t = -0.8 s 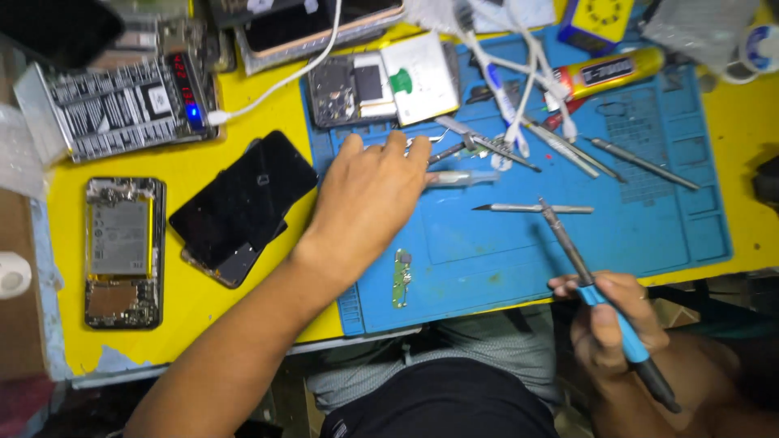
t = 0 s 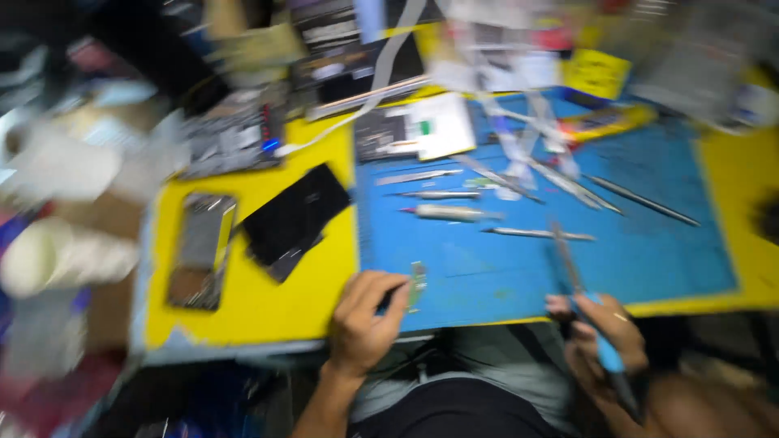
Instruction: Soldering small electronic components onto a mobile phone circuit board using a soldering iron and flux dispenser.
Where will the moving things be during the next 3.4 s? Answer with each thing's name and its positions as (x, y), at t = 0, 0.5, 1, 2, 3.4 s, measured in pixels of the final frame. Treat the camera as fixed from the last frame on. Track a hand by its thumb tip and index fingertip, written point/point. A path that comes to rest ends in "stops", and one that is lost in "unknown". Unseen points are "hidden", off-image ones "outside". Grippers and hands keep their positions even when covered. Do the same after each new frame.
soldering iron with blue handle: (594, 322) (694, 353) (732, 435) (463, 311) (472, 320)
white and blue solder wire spool: (755, 112) (755, 112) (648, 171) (375, 323) (384, 280)
left hand: (406, 285)/(406, 282) (539, 283)/(533, 274) (746, 136)/outside (379, 353)/(358, 311) (383, 300)/(395, 258)
right hand: (581, 321)/(580, 303) (675, 361)/(669, 335) (686, 432)/(694, 408) (408, 336)/(438, 331) (444, 334)/(442, 321)

